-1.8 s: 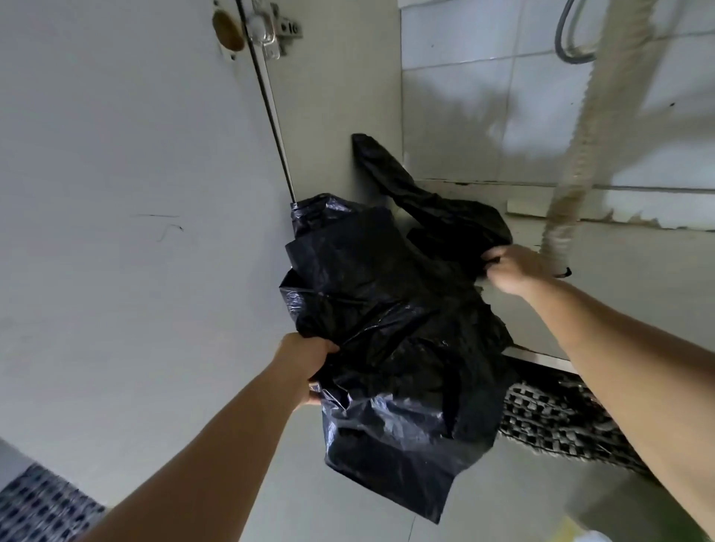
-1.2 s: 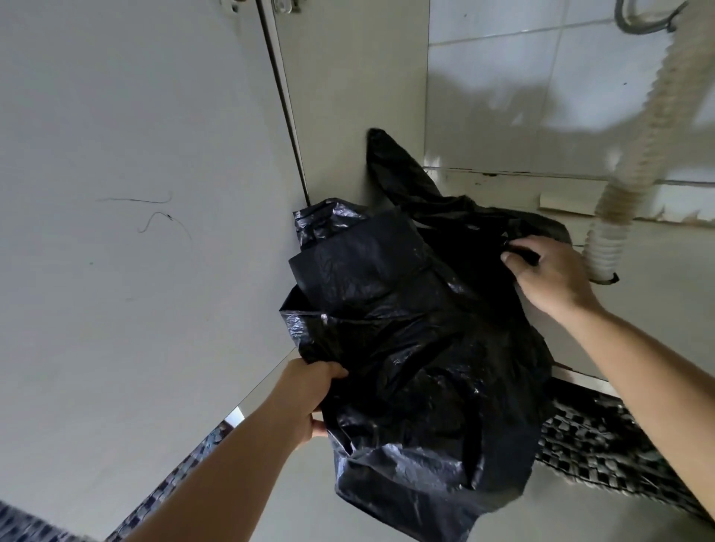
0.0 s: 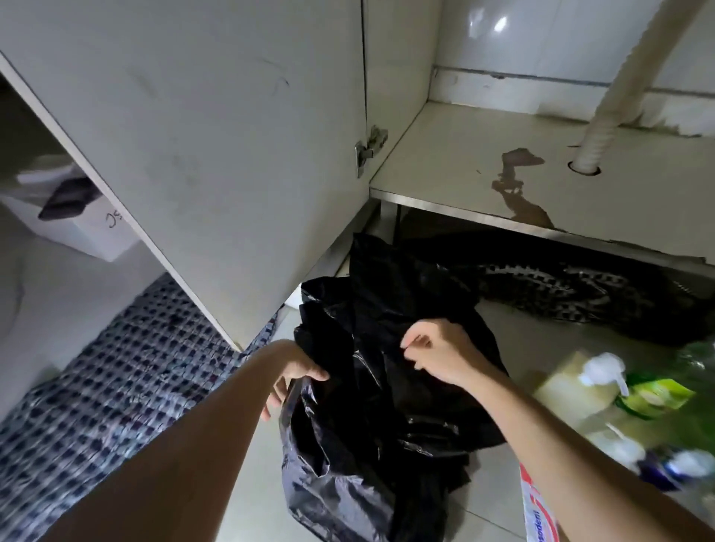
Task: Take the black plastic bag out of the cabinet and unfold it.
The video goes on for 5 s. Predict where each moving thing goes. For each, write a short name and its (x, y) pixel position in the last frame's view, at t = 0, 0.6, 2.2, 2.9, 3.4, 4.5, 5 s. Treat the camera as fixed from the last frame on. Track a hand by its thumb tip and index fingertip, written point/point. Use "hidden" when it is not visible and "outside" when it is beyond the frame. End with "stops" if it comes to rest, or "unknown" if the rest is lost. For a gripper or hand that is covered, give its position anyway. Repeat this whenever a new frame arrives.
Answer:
black plastic bag: (425, 352) (399, 382) stops
crumpled black plastic bags: (335, 447) (299, 501) stops
red and white toothpaste tube: (537, 508) (537, 508) (537, 508) (537, 508) (536, 513) outside outside
yellow toothbrush: hidden outside outside outside (566, 524) outside outside
metal razor: hidden hidden (624, 532) outside outside outside outside
left hand: (334, 383)/(295, 378) (415, 322)/(411, 324) outside outside outside outside outside
right hand: (412, 352)/(402, 347) (429, 391)/(418, 379) (629, 523)/(639, 521) outside (553, 513)/(563, 483) outside outside

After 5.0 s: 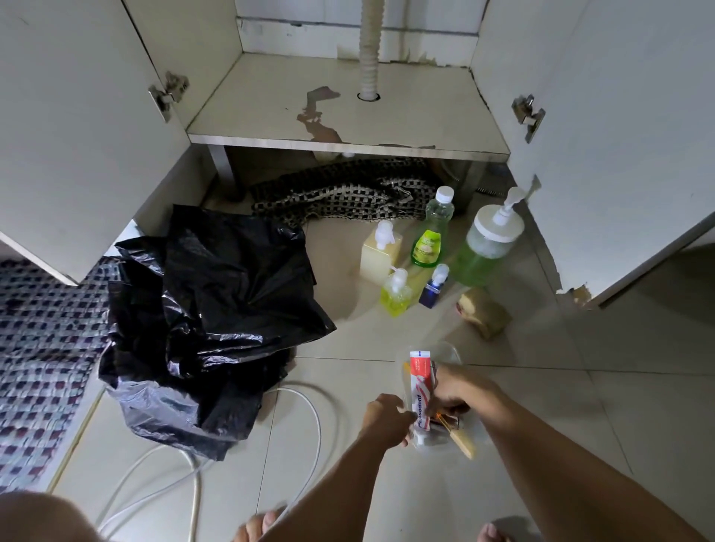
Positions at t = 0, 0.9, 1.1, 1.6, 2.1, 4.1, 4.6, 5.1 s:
clear plastic container: (436, 397) (442, 397) (440, 402) (492, 143) hidden outside outside outside
red and white toothpaste tube: (421, 388) (418, 396) (416, 400) (428, 127) hidden outside outside outside
yellow toothbrush: (452, 430) (448, 419) (448, 425) (542, 157) hidden outside outside outside
metal razor: (440, 416) (437, 405) (436, 405) (502, 59) hidden outside outside hidden
left hand: (410, 416)/(404, 406) (408, 406)/(405, 410) (406, 416)/(404, 423) (392, 126)/(399, 155) unknown
right hand: (423, 416)/(432, 402) (451, 375)/(465, 383) (465, 393)/(472, 394) (578, 97)/(562, 117) unknown

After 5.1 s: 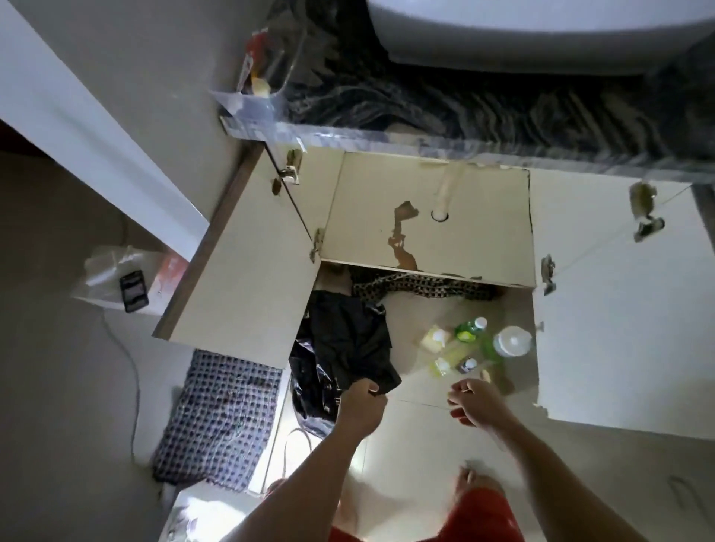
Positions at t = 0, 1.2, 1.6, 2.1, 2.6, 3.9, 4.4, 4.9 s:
large pump bottle of green soap: (508, 343) (509, 343) (511, 349) (526, 331) (514, 285) (522, 223) stops
left hand: (383, 395)/(380, 389) (503, 351)/(502, 339) (501, 358)/(510, 339) (507, 330)/(525, 315) (495, 283)/(521, 266) (482, 250)/(494, 232) (447, 325)/(456, 313) (428, 346)/(439, 326)
right hand: (449, 397)/(450, 396) (496, 350)/(522, 340) (498, 357)/(527, 347) (520, 337)/(558, 324) (508, 286)/(539, 270) (522, 237)/(553, 215) (491, 334)/(494, 314) (467, 334)/(475, 321)

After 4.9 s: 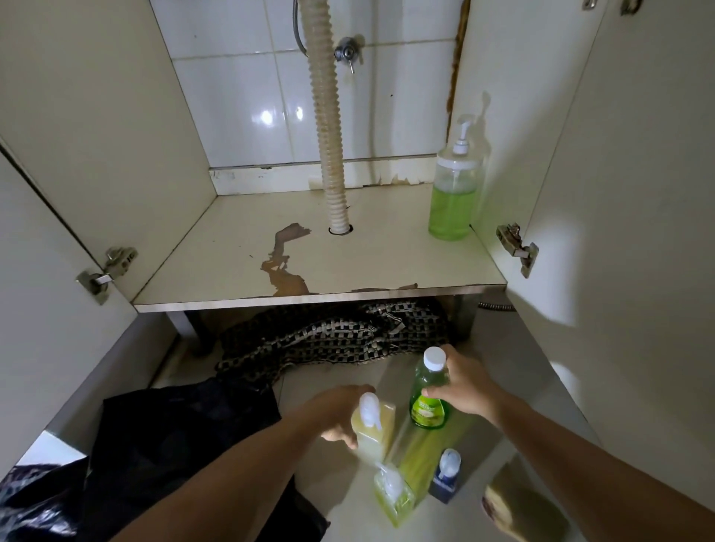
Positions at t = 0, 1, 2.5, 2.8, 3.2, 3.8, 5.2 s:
green dish soap bottle: (430, 391) (429, 219) (414, 191) stops
cream square pump bottle: (373, 427) (369, 233) (377, 211) stops
small yellow pump bottle: (393, 494) (393, 494) (393, 494) (393, 494) (393, 493) (375, 403) (319, 226)
small blue pump bottle: (446, 476) (446, 476) (446, 476) (446, 476) (447, 477) (444, 432) (340, 224)
left hand: (356, 445)/(371, 397) (374, 238)/(361, 209) (397, 299)/(393, 304) (358, 449)/(380, 397) (378, 512)/(398, 466) (376, 415)/(374, 380) (320, 229)/(306, 210)
right hand: (423, 393)/(432, 363) (420, 205)/(423, 174) (415, 327)/(412, 320) (469, 428)/(444, 406) (472, 488)/(443, 450) (448, 442)/(447, 426) (352, 220)/(353, 215)

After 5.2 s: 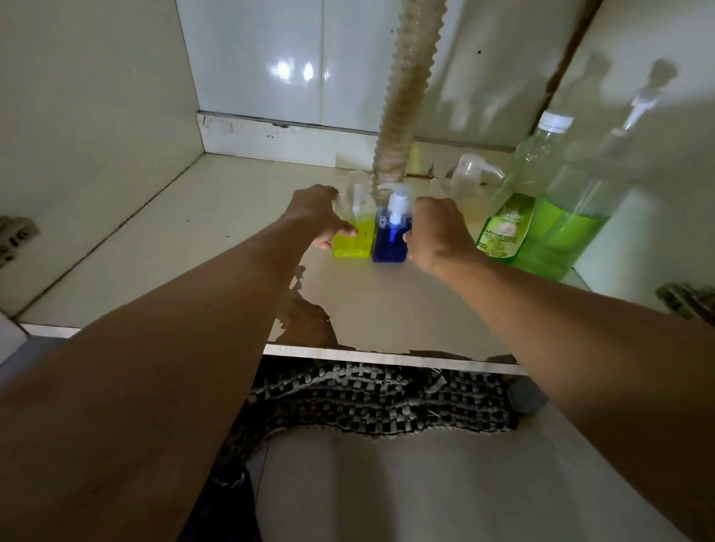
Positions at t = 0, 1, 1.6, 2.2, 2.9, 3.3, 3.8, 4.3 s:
black plastic bag: (223, 508) (223, 508) (223, 508) (223, 508) (223, 508) outside outside outside
worn yellow sponge: hidden outside (625, 460) (597, 336) stops
left hand: (360, 233)/(339, 199) (444, 422)/(445, 345) (444, 420)/(446, 345) (450, 427)/(437, 345) outside outside unknown
right hand: (416, 229)/(416, 221) outside (606, 491)/(639, 473) (539, 340)/(533, 318) outside outside outside unknown

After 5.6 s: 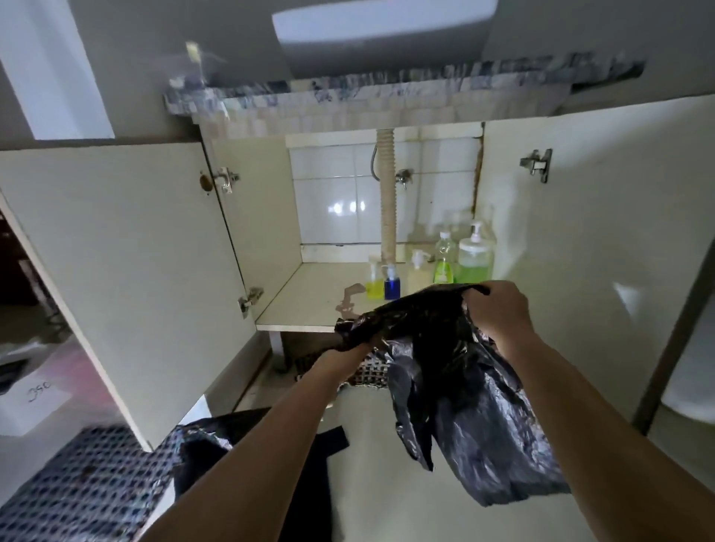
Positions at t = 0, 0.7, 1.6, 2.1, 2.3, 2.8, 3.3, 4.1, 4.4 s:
black plastic bag: (464, 386) (452, 384) (383, 414) (414, 420) (433, 419) (421, 357) (432, 402) (438, 493) (438, 493)
left hand: (381, 336)/(353, 357) (376, 330)/(370, 341) (374, 329)/(384, 325) (342, 351)/(349, 341) (329, 356)/(334, 349) (343, 281)/(346, 281) (365, 442)/(367, 441) outside/(373, 527) (298, 454)/(290, 427)
right hand: (477, 293)/(475, 308) (459, 286)/(456, 298) (400, 332)/(414, 319) (460, 326)/(455, 337) (468, 319)/(465, 331) (483, 282)/(481, 280) (518, 426)/(516, 435) (480, 517)/(465, 513) (339, 460)/(334, 448)

